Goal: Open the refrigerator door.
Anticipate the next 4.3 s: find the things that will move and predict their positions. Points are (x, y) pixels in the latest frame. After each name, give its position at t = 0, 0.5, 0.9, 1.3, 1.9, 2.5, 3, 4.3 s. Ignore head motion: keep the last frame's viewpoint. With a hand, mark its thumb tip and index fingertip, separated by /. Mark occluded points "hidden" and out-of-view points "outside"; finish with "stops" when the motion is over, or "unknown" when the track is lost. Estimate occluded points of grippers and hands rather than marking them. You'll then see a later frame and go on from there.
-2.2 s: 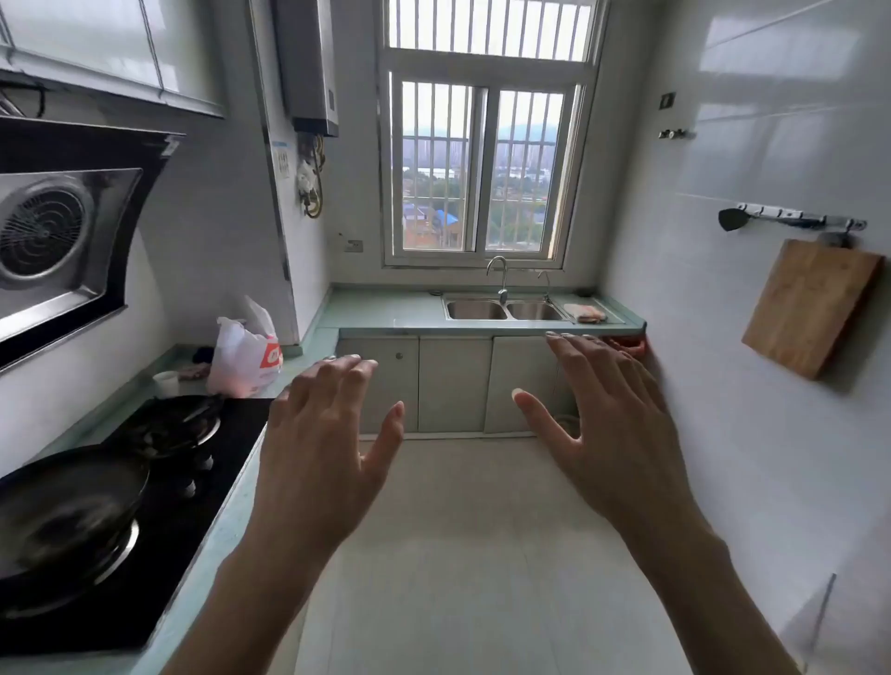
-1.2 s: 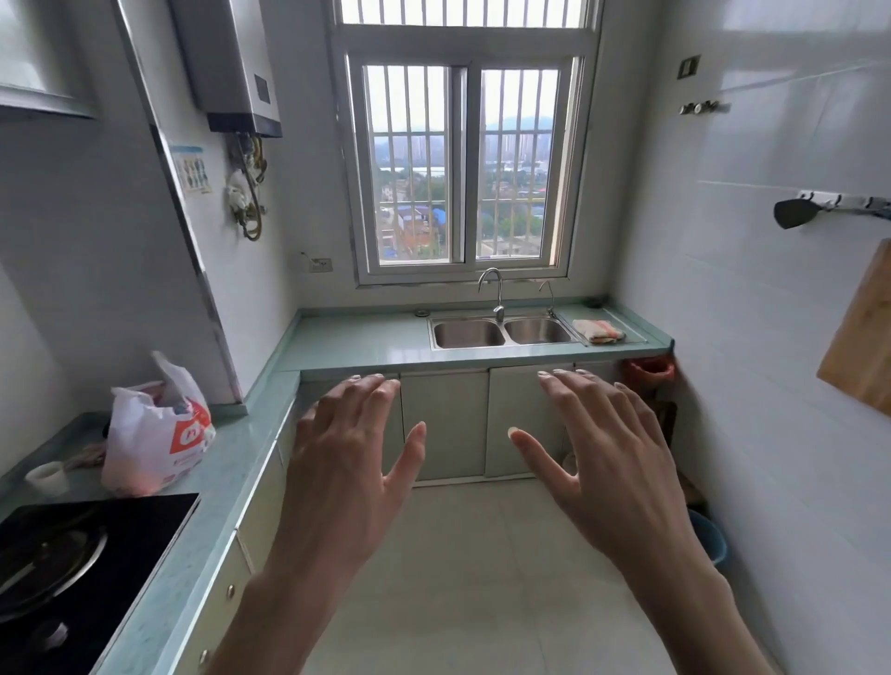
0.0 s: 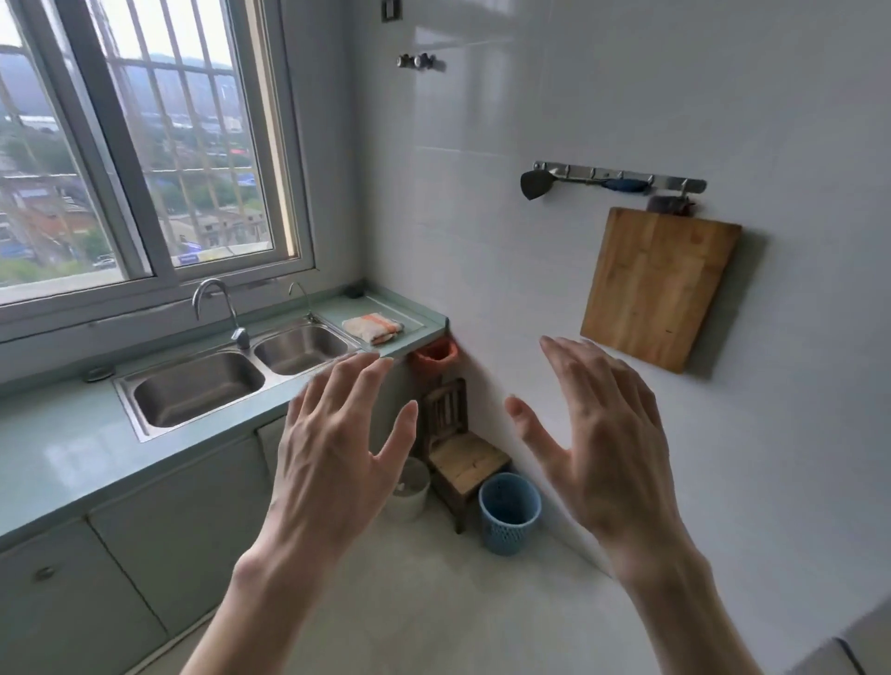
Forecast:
left hand: (406, 405)/(387, 363) (565, 322)/(554, 296) (667, 316)/(658, 295) (750, 324)/(748, 308) (837, 337)/(850, 326) outside outside outside
right hand: (515, 399)/(549, 344) (631, 341)/(663, 312) (732, 339)/(770, 320) (825, 358)/(880, 352) outside outside outside outside

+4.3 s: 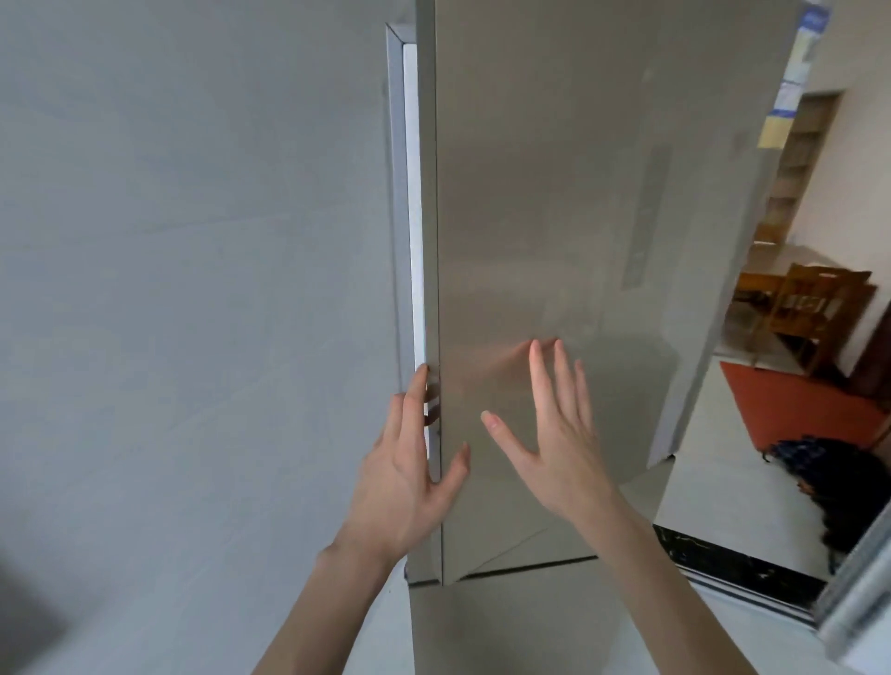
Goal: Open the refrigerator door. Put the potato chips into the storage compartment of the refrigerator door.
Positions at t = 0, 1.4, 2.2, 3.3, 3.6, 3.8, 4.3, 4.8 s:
upper refrigerator door: (592, 271) outside outside outside outside outside outside hidden
left hand: (469, 443)/(422, 362) outside outside outside outside outside unknown
right hand: (487, 416)/(543, 340) outside outside outside outside outside unknown

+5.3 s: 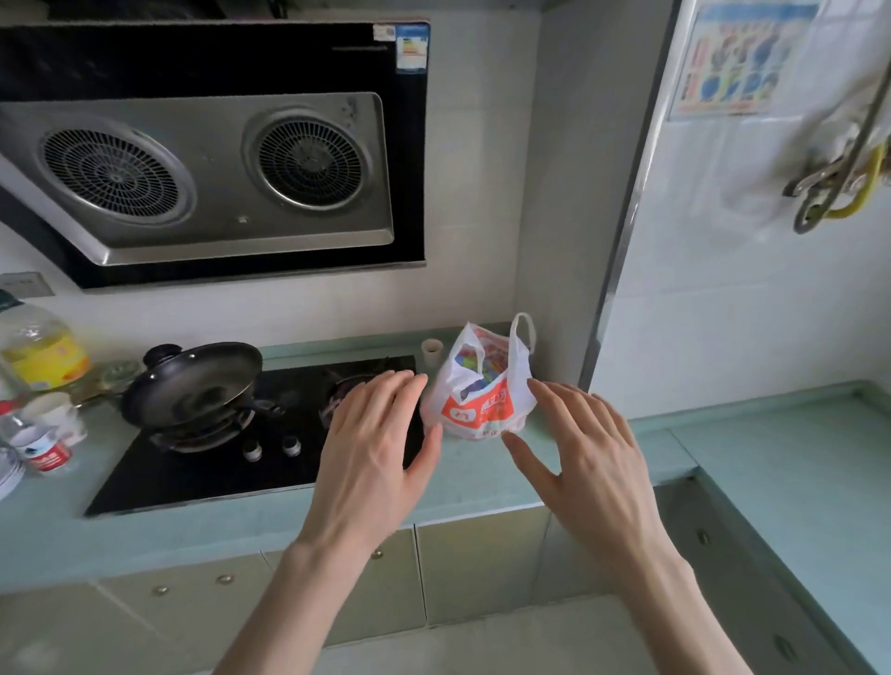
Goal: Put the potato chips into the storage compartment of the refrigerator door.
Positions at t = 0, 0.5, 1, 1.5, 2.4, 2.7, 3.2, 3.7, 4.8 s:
blue Lay's potato chip bag: (480, 362) (480, 362) (480, 362) (480, 362) (487, 365) (491, 358) (483, 300) (447, 295) (379, 322)
white and red plastic shopping bag: (482, 387) (482, 387) (484, 374) (478, 388) (484, 374) (492, 363) (479, 365) stops
left hand: (431, 422)/(415, 381) (448, 348)/(442, 328) (465, 336)/(469, 323) (478, 366)/(477, 370) (464, 353)/(462, 338) (469, 345)/(462, 324) (451, 296)/(459, 300) (423, 282)/(448, 293) (373, 336)/(360, 327)
right hand: (515, 433)/(538, 385) (486, 356)/(503, 328) (486, 336)/(494, 314) (487, 342)/(485, 338) (475, 369)/(490, 352) (494, 361)/(500, 342) (489, 305)/(494, 275) (442, 334)/(445, 284) (406, 305)/(399, 289)

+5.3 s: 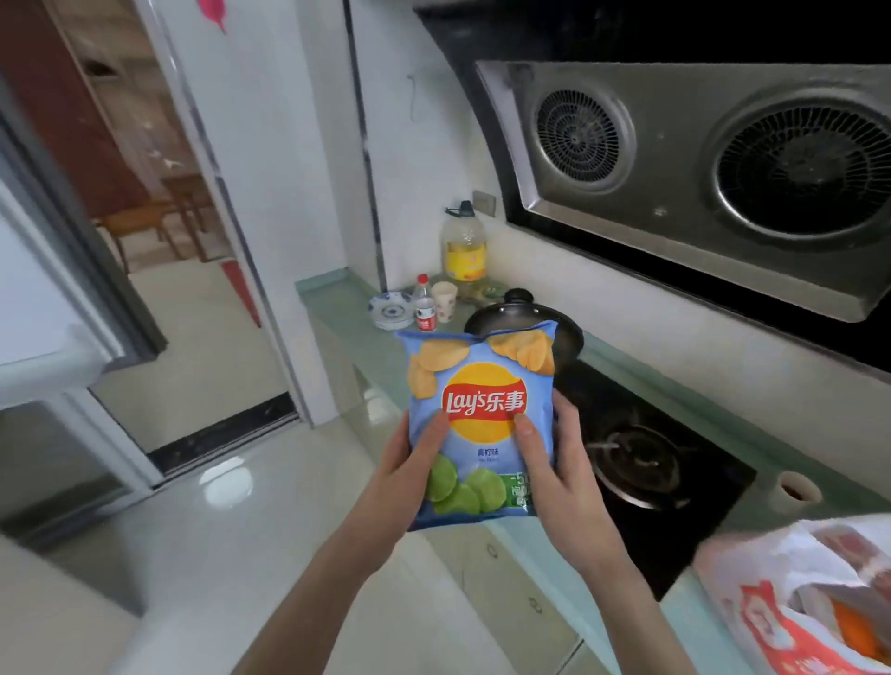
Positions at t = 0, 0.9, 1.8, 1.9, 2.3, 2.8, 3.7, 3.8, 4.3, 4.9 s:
blue Lay's potato chip bag: (479, 425) outside outside outside outside outside outside outside outside hidden
left hand: (449, 411)/(456, 394) outside outside outside outside outside outside outside outside (124, 406)/(136, 362)
right hand: (522, 421)/(526, 388) outside outside outside outside outside outside outside outside (167, 435)/(223, 397)

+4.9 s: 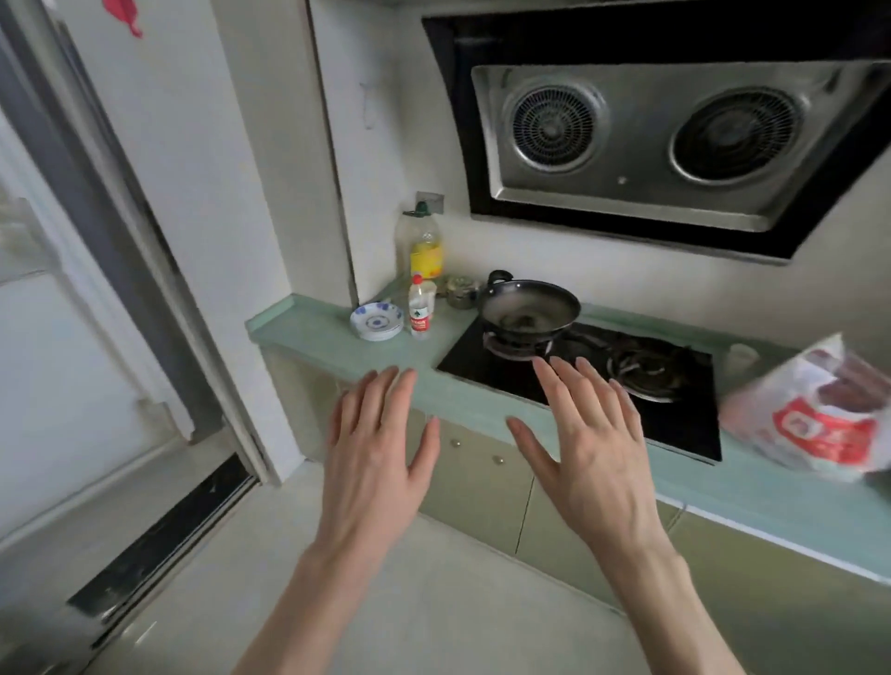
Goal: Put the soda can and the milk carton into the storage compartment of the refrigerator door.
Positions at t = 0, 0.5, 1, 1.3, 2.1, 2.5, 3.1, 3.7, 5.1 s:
blue soda can: hidden hidden hidden hidden hidden hidden (809, 395) (804, 408) (852, 341)
white and green milk carton: hidden hidden hidden hidden hidden hidden (816, 398) hidden outside
white and red plastic shopping bag: (814, 415) (814, 415) (814, 415) (814, 415) (814, 415) (814, 415) (823, 403) (833, 402) (833, 402)
left hand: (426, 420)/(405, 376) (699, 403)/(683, 365) (769, 330)/(759, 304) (774, 323)/(767, 300) (875, 340)/(869, 328) (885, 349)/(879, 338) (802, 389)/(819, 361) (832, 416)/(790, 408) (850, 358)/(840, 335)
right hand: (519, 416)/(549, 365) (789, 443)/(838, 414) (857, 364)/outside (855, 349)/outside outside (887, 349)/outside (822, 401)/(827, 391) (812, 413)/(812, 417) outside

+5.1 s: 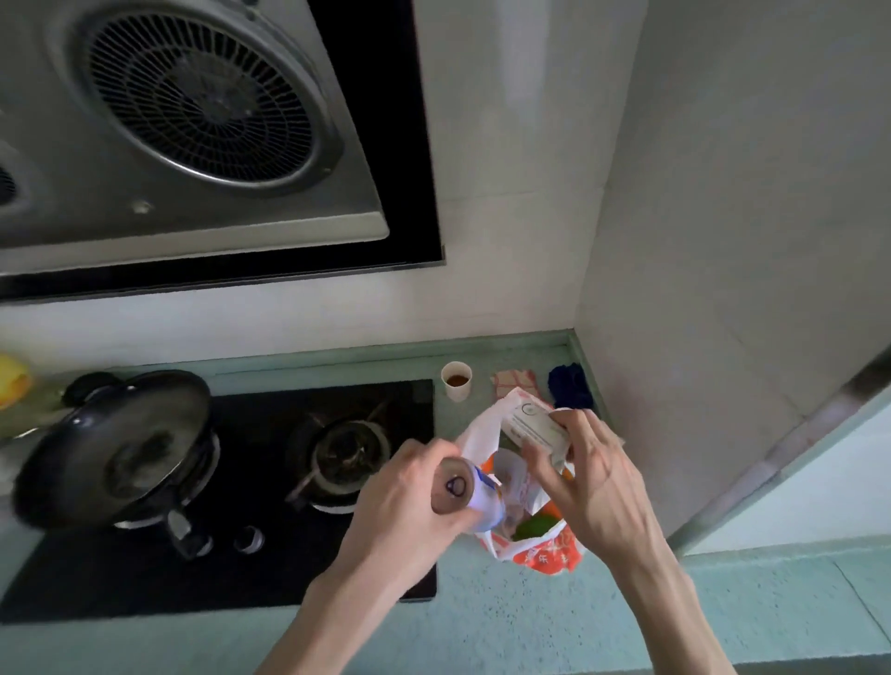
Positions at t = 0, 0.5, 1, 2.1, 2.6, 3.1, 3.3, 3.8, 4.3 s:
blue soda can: (466, 494) outside hidden hidden hidden hidden hidden hidden hidden
white and green milk carton: (539, 434) (209, 612) outside hidden hidden hidden hidden hidden hidden
left hand: (479, 512)/(465, 462) outside unknown
right hand: (531, 445)/(545, 425) (225, 578)/(236, 550) outside unknown

